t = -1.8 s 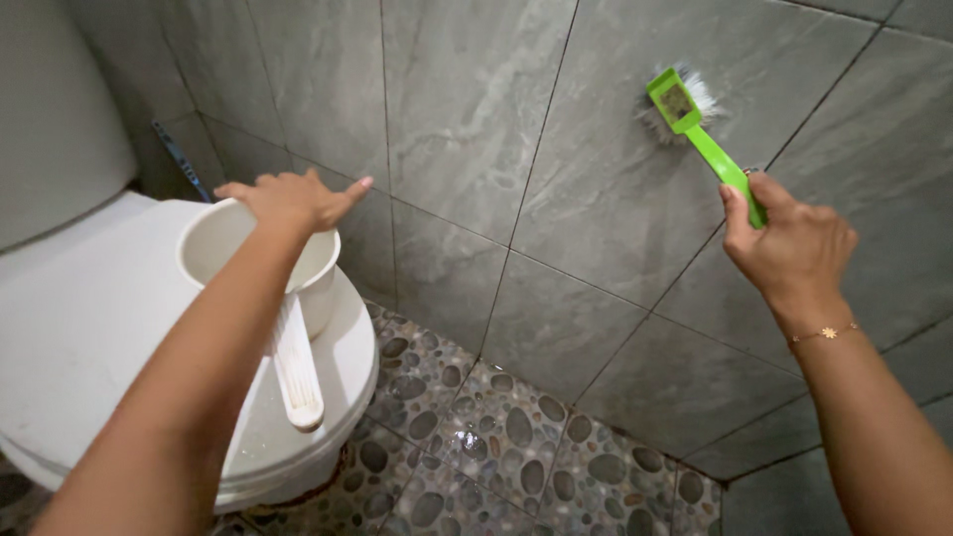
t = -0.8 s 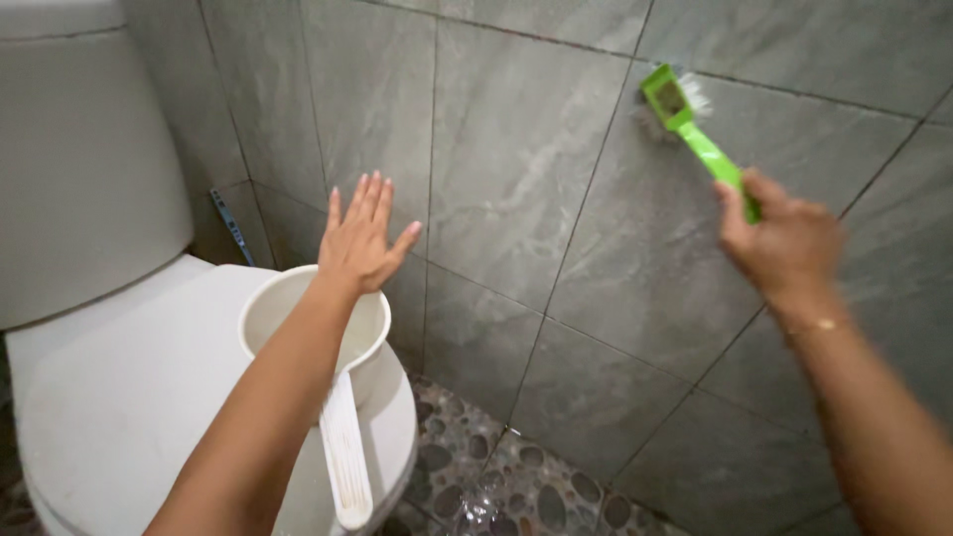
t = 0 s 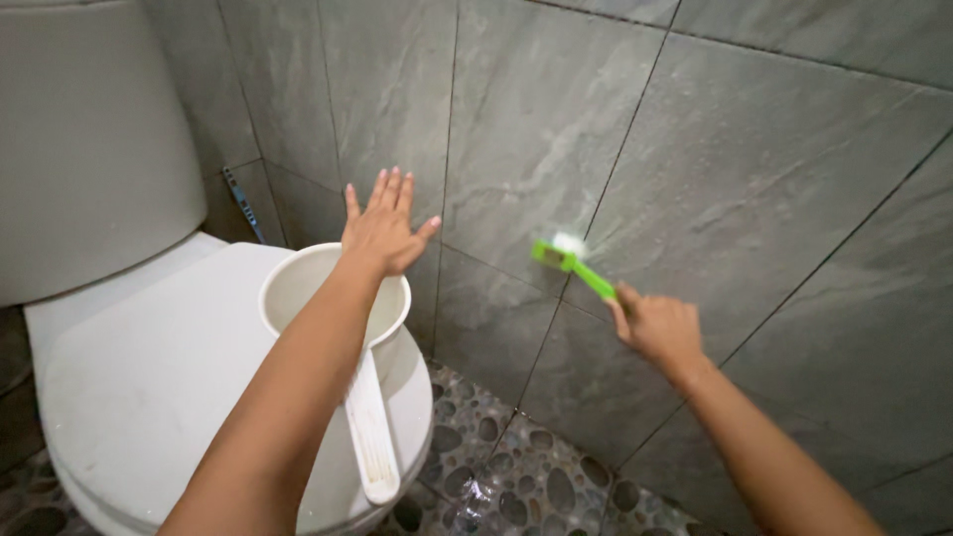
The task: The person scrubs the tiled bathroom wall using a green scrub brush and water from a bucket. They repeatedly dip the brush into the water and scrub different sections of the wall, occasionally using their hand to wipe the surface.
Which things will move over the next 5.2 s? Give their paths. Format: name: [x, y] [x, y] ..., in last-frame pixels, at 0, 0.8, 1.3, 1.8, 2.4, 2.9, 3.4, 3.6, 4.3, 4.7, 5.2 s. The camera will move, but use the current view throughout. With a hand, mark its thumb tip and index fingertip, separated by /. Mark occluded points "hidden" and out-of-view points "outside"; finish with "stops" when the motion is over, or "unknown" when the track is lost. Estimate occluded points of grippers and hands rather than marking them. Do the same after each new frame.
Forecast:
green scrub brush: [584, 272] [613, 174] [562, 236] [525, 269] [502, 267] [487, 196] [544, 135] [532, 301] [568, 365] [568, 355] [574, 362]
right hand: [614, 294]/[625, 279] [635, 229]/[644, 222] [588, 270]/[597, 257] [546, 287]/[556, 276] [520, 280]/[533, 271] [515, 222]/[528, 214] [567, 189]/[579, 188] [550, 326]/[561, 310] [583, 384]/[597, 374] [589, 376]/[605, 372] [592, 380]/[612, 394]

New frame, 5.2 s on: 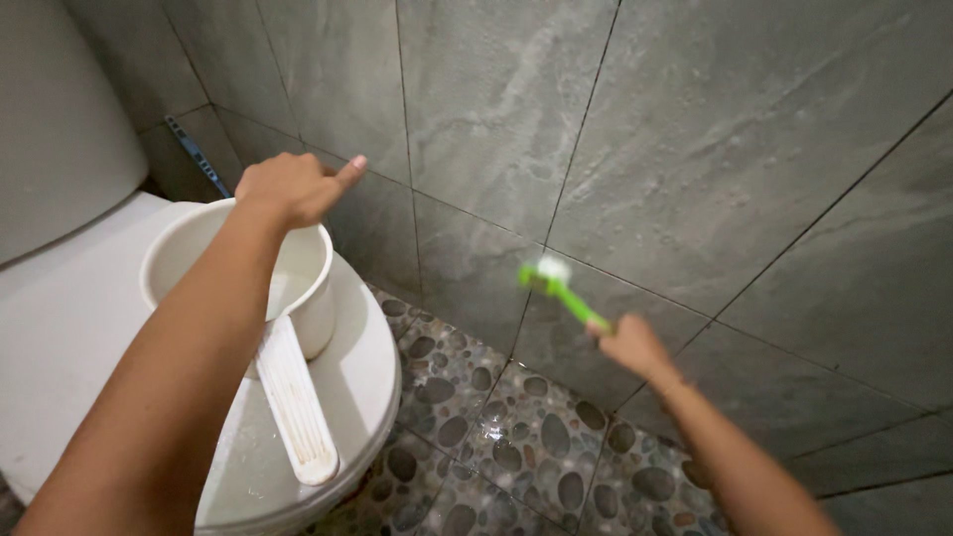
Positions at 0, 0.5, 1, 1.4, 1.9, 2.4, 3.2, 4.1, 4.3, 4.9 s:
green scrub brush: [567, 298] [580, 293] [630, 298] [670, 239] [675, 244] [658, 255] [614, 218] outside outside outside
left hand: [360, 163]/[317, 202] [360, 165]/[314, 203] [368, 167]/[317, 200] [362, 166]/[312, 199] [366, 172]/[337, 142] [369, 173]/[340, 138] [370, 174]/[338, 139] [377, 139]/[344, 106] stops
right hand: [586, 316]/[608, 329] [608, 313]/[630, 332] [667, 319]/[686, 336] [695, 298]/[702, 312] [683, 301]/[681, 313] [677, 303]/[680, 317] [642, 250]/[665, 265] outside outside [942, 87]/outside

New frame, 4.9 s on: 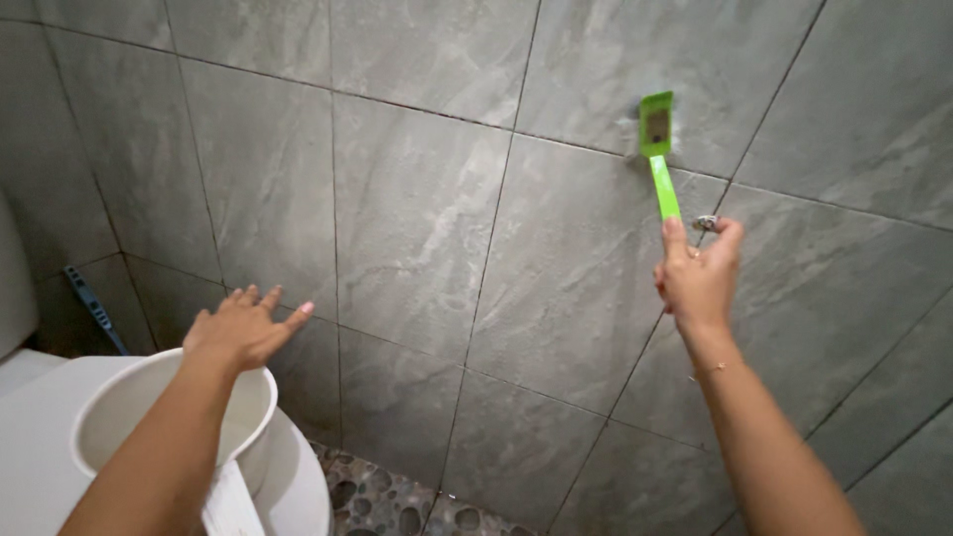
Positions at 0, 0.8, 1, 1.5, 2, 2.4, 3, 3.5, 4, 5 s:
green scrub brush: [661, 174] [709, 390] [782, 309] [793, 378] [870, 405] [804, 489] [785, 532] [769, 535] [754, 529] [700, 520]
left hand: [307, 309]/[277, 286] [299, 321]/[271, 294] [266, 338]/[264, 307] [472, 373]/[497, 327] [633, 420]/[678, 387] [638, 424]/[693, 392] [623, 461]/[678, 433] [610, 472]/[662, 446] [603, 475]/[655, 449] [557, 467]/[603, 442]
right hand: [672, 245]/[701, 244] [714, 417]/[733, 420] [771, 378]/[786, 381] [794, 437]/[808, 439] [858, 458]/[854, 463] [807, 513]/[798, 520] outside outside outside outside

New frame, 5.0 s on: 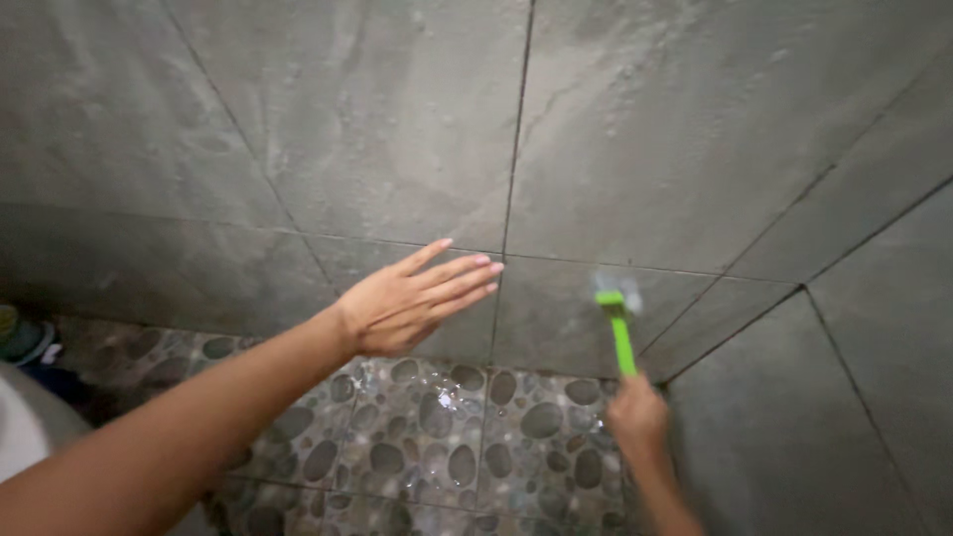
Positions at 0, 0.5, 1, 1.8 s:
green scrub brush: [619, 332] [617, 312] [614, 292] [449, 241]
left hand: [434, 317]/[489, 283] [415, 318]/[465, 277] [359, 294]/[408, 246] [61, 245]/[56, 145]
right hand: [627, 368]/[628, 363] [621, 348]/[622, 345] [625, 321]/[637, 330] [501, 274]/[521, 281]

